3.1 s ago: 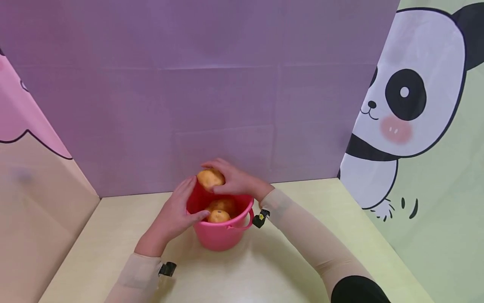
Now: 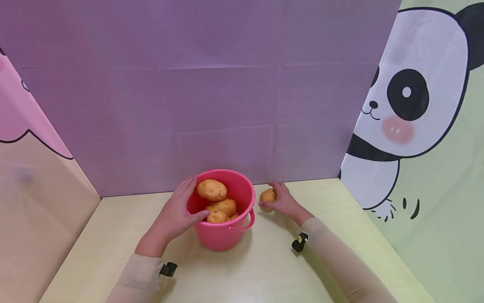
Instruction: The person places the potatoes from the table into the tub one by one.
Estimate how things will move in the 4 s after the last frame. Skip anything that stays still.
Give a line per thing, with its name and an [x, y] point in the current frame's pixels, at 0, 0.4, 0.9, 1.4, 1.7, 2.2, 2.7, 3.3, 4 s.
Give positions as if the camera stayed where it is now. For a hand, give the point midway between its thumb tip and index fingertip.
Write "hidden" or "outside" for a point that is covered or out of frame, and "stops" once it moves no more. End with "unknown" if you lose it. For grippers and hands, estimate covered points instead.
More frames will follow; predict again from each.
yellow-brown potato: [268, 199] [268, 199] [268, 197] [269, 194] [270, 192] [271, 187] [272, 180] [265, 177] [252, 178]
right hand: [257, 192] [257, 196] [257, 194] [257, 193] [258, 190] [259, 186] [260, 180] [253, 177] [240, 178]

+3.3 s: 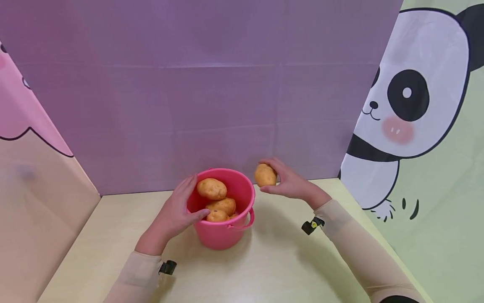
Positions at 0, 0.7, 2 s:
yellow-brown potato: [265, 176] [252, 177] [239, 183]
right hand: [253, 176] [239, 178] [227, 183]

